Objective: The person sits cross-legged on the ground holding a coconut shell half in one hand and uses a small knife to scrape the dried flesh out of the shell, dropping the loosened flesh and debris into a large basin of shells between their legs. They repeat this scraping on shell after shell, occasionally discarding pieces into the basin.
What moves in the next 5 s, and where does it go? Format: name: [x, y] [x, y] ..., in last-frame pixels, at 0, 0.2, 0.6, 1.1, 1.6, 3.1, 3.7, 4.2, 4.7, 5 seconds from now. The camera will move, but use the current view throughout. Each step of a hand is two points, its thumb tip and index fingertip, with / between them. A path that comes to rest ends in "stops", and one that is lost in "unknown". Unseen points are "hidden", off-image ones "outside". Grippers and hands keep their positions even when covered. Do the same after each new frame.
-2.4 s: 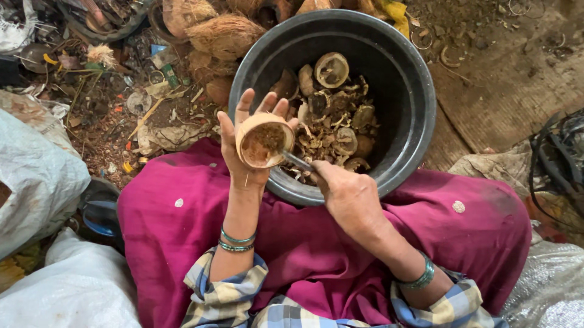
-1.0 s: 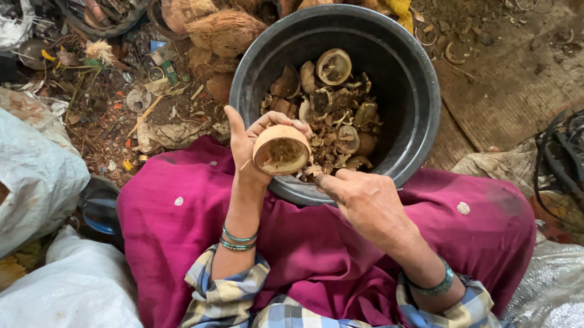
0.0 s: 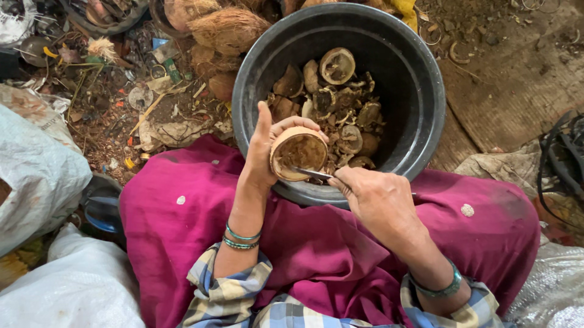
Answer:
light brown coconut shell half: [298, 154] [296, 156] [297, 159] [303, 162] [285, 134] [292, 144] [290, 147] [298, 154] [298, 151] [291, 141]
small metal knife: [318, 174] [312, 184] [312, 187] [313, 186] [300, 171] [300, 175] [312, 172] [312, 183] [304, 181] [300, 175]
left hand: [258, 103]/[314, 127] [255, 103]/[312, 129] [267, 105]/[315, 135] [279, 106]/[319, 144] [234, 101]/[287, 107] [237, 102]/[298, 118] [243, 99]/[302, 118] [258, 103]/[312, 130] [256, 104]/[308, 131] [239, 99]/[296, 114]
right hand: [335, 186]/[342, 184] [333, 193]/[336, 191] [335, 197]/[335, 192] [334, 193]/[331, 193] [319, 184]/[316, 179] [311, 184]/[317, 184] [328, 184]/[335, 182] [333, 190]/[329, 189] [323, 193]/[321, 192] [320, 189]/[318, 180]

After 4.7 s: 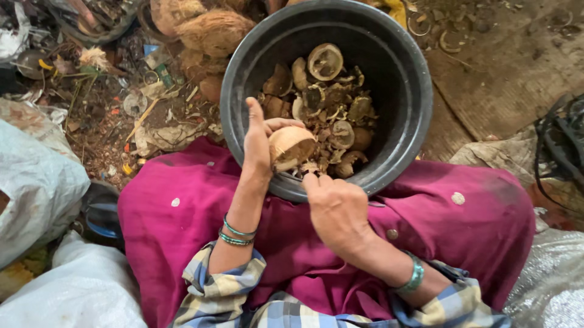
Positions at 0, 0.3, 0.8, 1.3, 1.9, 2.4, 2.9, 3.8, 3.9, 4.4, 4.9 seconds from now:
light brown coconut shell half: [291, 149] [284, 139] [277, 130] [284, 137] [283, 148] [293, 149] [286, 141] [287, 137] [286, 143] [288, 159] [285, 145]
small metal knife: [297, 179] [293, 172] [290, 162] [292, 165] [290, 175] [299, 178] [290, 169] [297, 163] [296, 170] [297, 183] [292, 172]
left hand: [247, 104]/[300, 128] [229, 100]/[287, 112] [219, 97]/[274, 98] [244, 101]/[289, 103] [235, 101]/[291, 120] [249, 108]/[299, 125] [228, 103]/[292, 115] [256, 97]/[298, 112] [251, 96]/[301, 118] [260, 110]/[306, 135] [249, 103]/[295, 120]
right hand: [316, 190]/[314, 188] [314, 185]/[311, 176] [313, 174]/[308, 172] [305, 175]/[313, 175] [304, 183]/[310, 181] [323, 185]/[320, 185] [314, 180]/[311, 179] [317, 170]/[316, 170] [312, 176]/[312, 175] [318, 188]/[317, 191] [307, 180]/[313, 182]

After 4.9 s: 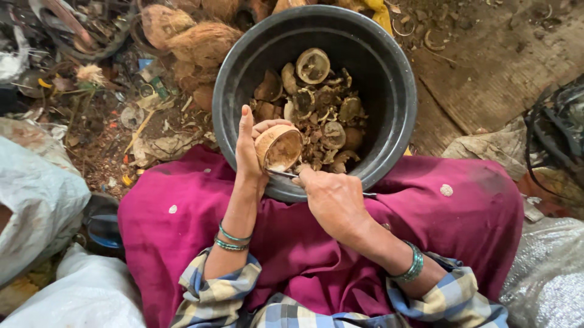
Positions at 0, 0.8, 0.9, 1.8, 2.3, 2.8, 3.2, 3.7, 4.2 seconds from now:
light brown coconut shell half: [278, 149] [282, 152] [283, 155] [274, 146] [271, 144] [275, 154] [272, 164] [277, 157] [270, 146]
left hand: [241, 109]/[287, 124] [250, 114]/[289, 125] [256, 120]/[296, 125] [251, 113]/[280, 120] [241, 115]/[269, 114] [241, 135]/[279, 126] [230, 133]/[287, 132] [256, 124]/[290, 130] [244, 118]/[272, 118]
right hand: [301, 182]/[308, 183] [311, 178]/[310, 179] [313, 178]/[312, 182] [296, 181]/[305, 182] [303, 173]/[304, 174] [313, 181]/[311, 180] [307, 187]/[305, 186] [313, 183]/[308, 183] [303, 177]/[300, 177]

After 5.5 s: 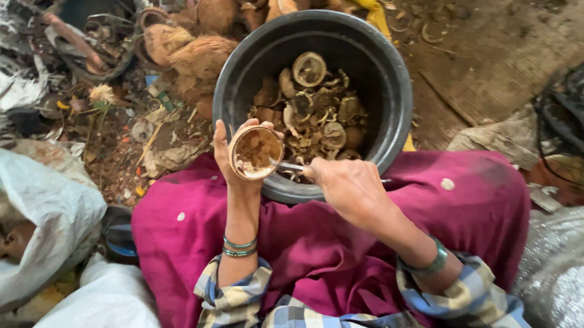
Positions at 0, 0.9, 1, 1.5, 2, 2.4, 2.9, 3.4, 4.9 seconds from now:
light brown coconut shell half: [255, 152] [284, 167] [282, 165] [278, 156] [269, 166] [262, 171] [269, 165] stops
small metal knife: [292, 166] [294, 191] [293, 189] [291, 180] [283, 190] [279, 195] [284, 189] stops
left hand: [217, 126]/[253, 123] [275, 141]/[296, 145] [271, 139]/[292, 143] [250, 131]/[282, 121] [244, 140]/[274, 144] [228, 136]/[265, 148] [239, 132]/[268, 133] [240, 138]/[276, 143] [240, 129]/[277, 138]
right hand: [311, 175]/[320, 176] [317, 194]/[317, 196] [314, 193]/[315, 195] [316, 184]/[314, 182] [309, 197]/[308, 193] [305, 201]/[304, 195] [309, 193]/[308, 189] [314, 195]/[313, 193] [306, 193]/[306, 190]

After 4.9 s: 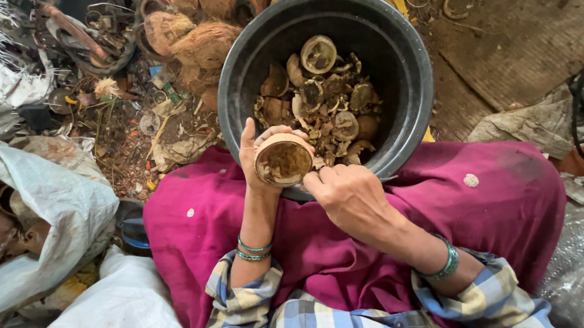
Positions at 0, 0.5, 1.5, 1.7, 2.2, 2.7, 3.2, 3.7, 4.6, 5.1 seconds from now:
light brown coconut shell half: [283, 159] [286, 154] [275, 155] [277, 157] [277, 149] [281, 145] [280, 154] [278, 147] [278, 153] [278, 146]
small metal knife: [297, 185] [294, 183] [289, 182] [289, 181] [282, 173] [290, 156] [290, 181] [286, 175] [291, 179] [286, 173]
left hand: [247, 121]/[286, 130] [245, 127]/[284, 123] [224, 127]/[271, 126] [224, 130]/[271, 127] [226, 131]/[268, 120] [226, 122]/[273, 114] [228, 118]/[280, 123] [226, 124]/[272, 119] [223, 125]/[274, 124] [231, 126]/[272, 117]
right hand: [317, 189]/[317, 185] [315, 188]/[319, 189] [301, 186]/[311, 186] [308, 186]/[311, 186] [294, 177]/[305, 179] [307, 166]/[319, 166] [308, 185]/[313, 185] [307, 182]/[302, 173] [311, 184]/[308, 180] [309, 179]/[303, 175]

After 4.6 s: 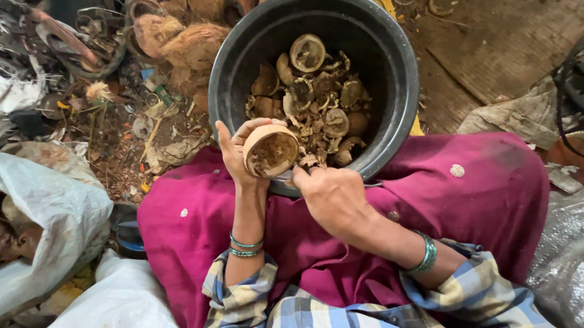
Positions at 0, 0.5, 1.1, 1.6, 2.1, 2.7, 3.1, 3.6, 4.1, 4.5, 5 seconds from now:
light brown coconut shell half: [271, 151] [271, 144] [269, 140] [265, 137] [268, 155] [268, 157] [266, 157] [268, 144] [271, 143] stops
small metal knife: [284, 176] [279, 170] [280, 165] [278, 163] [287, 171] [287, 173] [281, 176] [295, 168] [295, 148] [291, 152] [286, 149]
left hand: [215, 125]/[265, 123] [223, 126]/[264, 115] [217, 127]/[262, 115] [212, 132]/[255, 114] [221, 123]/[265, 125] [220, 126]/[267, 131] [216, 124]/[264, 128] [218, 109]/[270, 111] [222, 94]/[270, 97] [217, 92]/[268, 93] [220, 87]/[274, 93]
right hand: [304, 181]/[301, 176] [301, 176]/[296, 172] [287, 172]/[302, 174] [286, 167]/[297, 169] [302, 171]/[307, 170] [304, 178]/[305, 176] [305, 178]/[307, 178] [309, 168]/[297, 157] [281, 148]/[278, 128] [280, 156]/[277, 135] [275, 153]/[273, 134]

